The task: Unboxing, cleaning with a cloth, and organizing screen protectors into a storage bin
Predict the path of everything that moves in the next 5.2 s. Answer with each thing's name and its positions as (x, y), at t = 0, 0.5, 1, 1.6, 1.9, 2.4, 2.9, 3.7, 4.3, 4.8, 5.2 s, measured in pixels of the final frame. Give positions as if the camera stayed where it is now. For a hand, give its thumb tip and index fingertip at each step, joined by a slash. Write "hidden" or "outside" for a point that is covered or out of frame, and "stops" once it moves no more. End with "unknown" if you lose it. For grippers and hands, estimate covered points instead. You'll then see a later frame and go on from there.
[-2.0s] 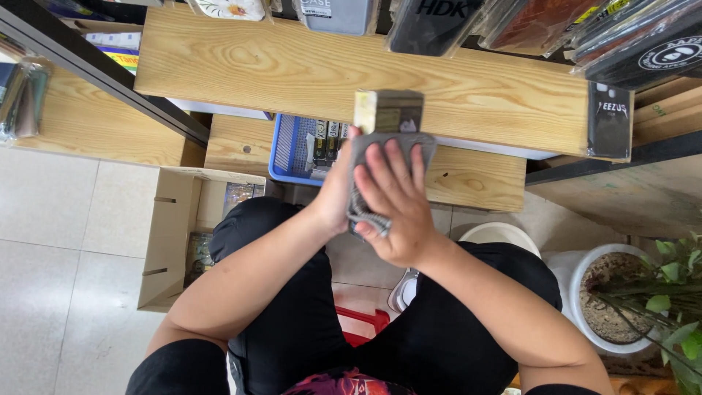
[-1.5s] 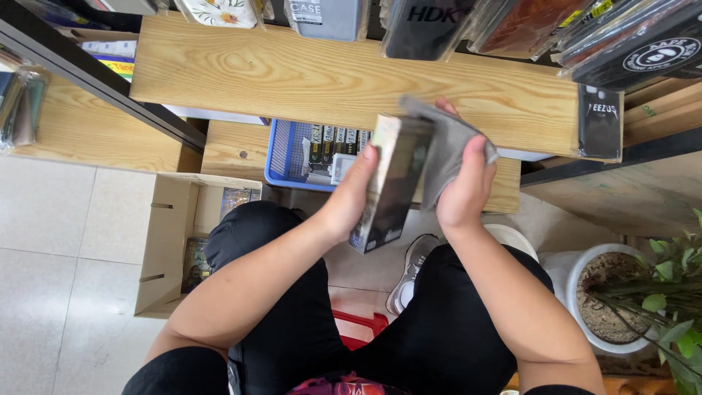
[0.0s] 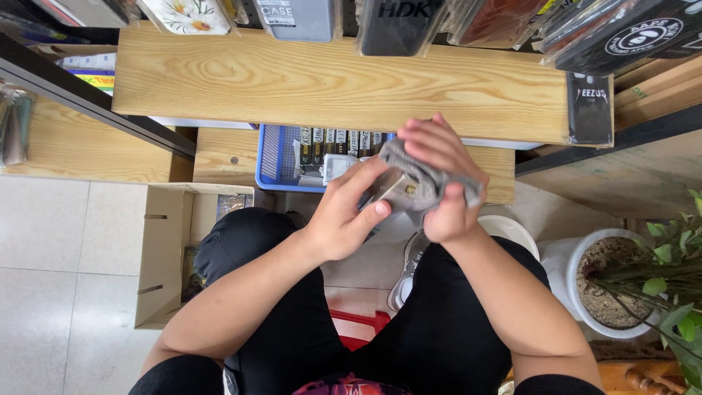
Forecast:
holographic screen protector box: (389, 195) (388, 206) (295, 129) (326, 125) (344, 150) (309, 121) (312, 119) (326, 135) (325, 141) (295, 120) (355, 158)
gray cleaning cloth: (428, 179) (429, 179) (392, 173) (394, 189) (435, 166) (397, 205) (449, 138) (411, 194) (413, 189) (405, 187) (449, 152)
left hand: (387, 202)/(401, 153) (385, 196)/(402, 163) (290, 138)/(290, 89) (343, 155)/(336, 140) (375, 178)/(355, 143) (324, 148)/(334, 122) (308, 143)/(326, 113) (358, 172)/(353, 135) (363, 172)/(352, 130) (338, 156)/(325, 112) (398, 189)/(380, 155)
right hand: (460, 196)/(408, 147) (452, 172)/(401, 147) (434, 129)/(394, 127) (432, 157)/(396, 133) (470, 143)/(436, 105) (421, 164)/(387, 151) (503, 118)/(460, 107) (420, 213)/(416, 156) (416, 214)/(414, 158) (451, 161)/(410, 144) (470, 159)/(450, 114)

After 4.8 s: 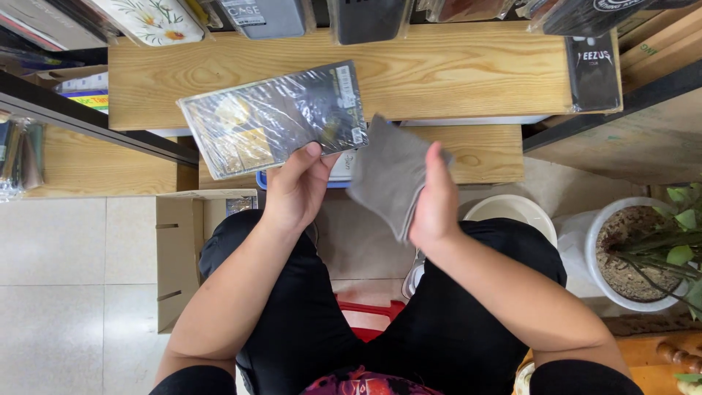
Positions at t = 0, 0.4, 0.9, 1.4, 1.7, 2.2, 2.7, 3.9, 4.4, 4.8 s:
holographic screen protector box: (275, 118) (341, 150) (283, 117) (281, 118) (299, 118) (305, 118) (314, 123) (376, 119) (355, 119) (347, 126)
gray cleaning cloth: (392, 176) (431, 135) (381, 174) (450, 108) (497, 76) (494, 78) stops
left hand: (323, 150)/(305, 107) (387, 179)/(367, 145) (337, 136)/(311, 107) (327, 136)/(307, 114) (341, 145)/(326, 121) (346, 148)/(331, 122) (352, 152)/(344, 131) (363, 160)/(346, 93) (361, 157)/(361, 75) (346, 153)/(363, 87)
right hand: (435, 144)/(395, 131) (451, 140)/(431, 95) (415, 151)/(377, 130) (514, 79)/(465, 75) (523, 62)/(512, 60) (551, 69)/(566, 68) (470, 88)/(485, 61) (381, 120)/(386, 88) (391, 125)/(397, 82) (398, 134)/(404, 93)

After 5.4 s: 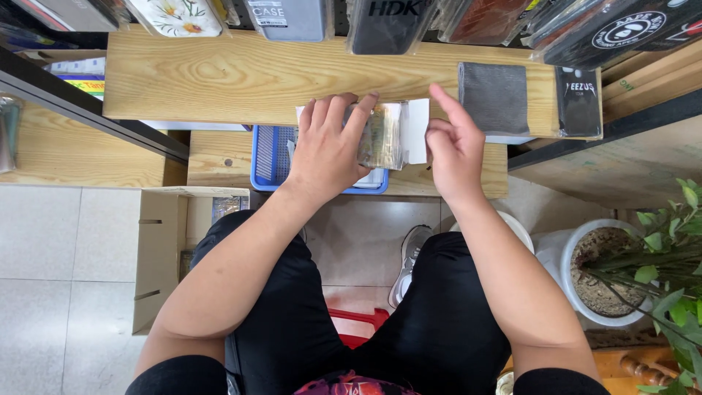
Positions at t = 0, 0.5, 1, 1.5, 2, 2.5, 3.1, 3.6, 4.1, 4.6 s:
holographic screen protector box: (358, 134) (376, 138) (369, 134) (368, 138) (368, 138) (367, 137) (356, 125) (362, 122) (369, 124) (406, 121)
left hand: (360, 166)/(371, 95) (382, 180)/(397, 120) (365, 165)/(389, 105) (359, 168)/(394, 105) (359, 167)/(392, 103) (359, 168)/(393, 101) (349, 158)/(378, 83) (362, 151)/(358, 73) (373, 145)/(348, 76) (386, 163)/(344, 78)
right hand: (433, 134)/(431, 92) (434, 121)/(437, 93) (429, 128)/(427, 104) (427, 140)/(426, 122) (435, 139)/(429, 120) (431, 138)/(427, 118) (404, 156)/(407, 129) (383, 156)/(393, 153) (377, 162)/(395, 147) (438, 129)/(461, 120)

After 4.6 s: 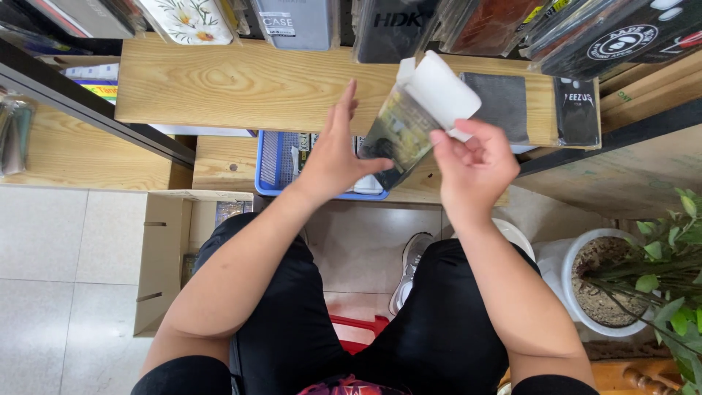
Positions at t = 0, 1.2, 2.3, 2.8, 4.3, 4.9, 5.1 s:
holographic screen protector box: (408, 126) (391, 127) (310, 98) (297, 86) (282, 91) stops
stack of white-sleeved screen protectors: hidden hidden (420, 117) (454, 102) (426, 120) (411, 102) (399, 93)
left hand: (389, 167)/(349, 84) (368, 128)/(355, 102) (259, 88)/(254, 89) (273, 113)/(232, 95) (295, 137)/(260, 98) (403, 121)/(401, 100) (398, 110)/(390, 91)
right hand: (439, 134)/(461, 125) (446, 141)/(488, 105) (430, 106)/(432, 106) (477, 95)/(485, 104) (443, 109)/(450, 107) (404, 102)/(425, 64) (403, 101)/(414, 65)

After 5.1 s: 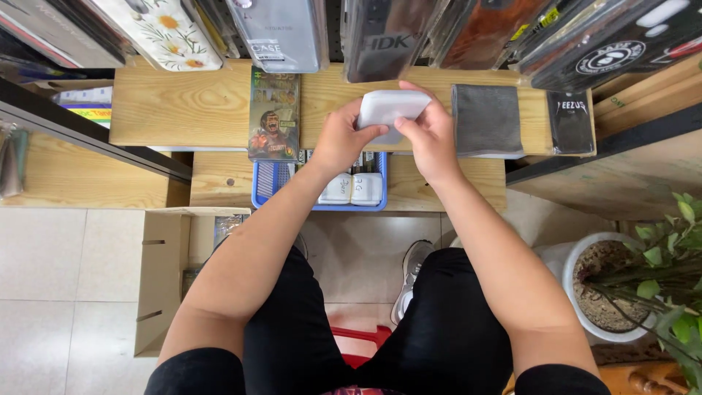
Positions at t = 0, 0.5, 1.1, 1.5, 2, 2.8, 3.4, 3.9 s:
stack of white-sleeved screen protectors: (391, 114) (384, 116) (384, 125) (376, 126) stops
left hand: (390, 130)/(382, 111) (379, 140)/(365, 106) (367, 144)/(364, 126) (369, 144)/(358, 123) (364, 140)/(353, 113) (366, 139)/(355, 115) (367, 142)/(358, 119) (368, 148)/(363, 121)
right hand: (395, 122)/(403, 87) (390, 138)/(392, 122) (389, 147)/(392, 136) (385, 140)/(387, 135) (389, 133)/(396, 119) (377, 142)/(401, 112) (387, 140)/(404, 118) (392, 136)/(394, 125)

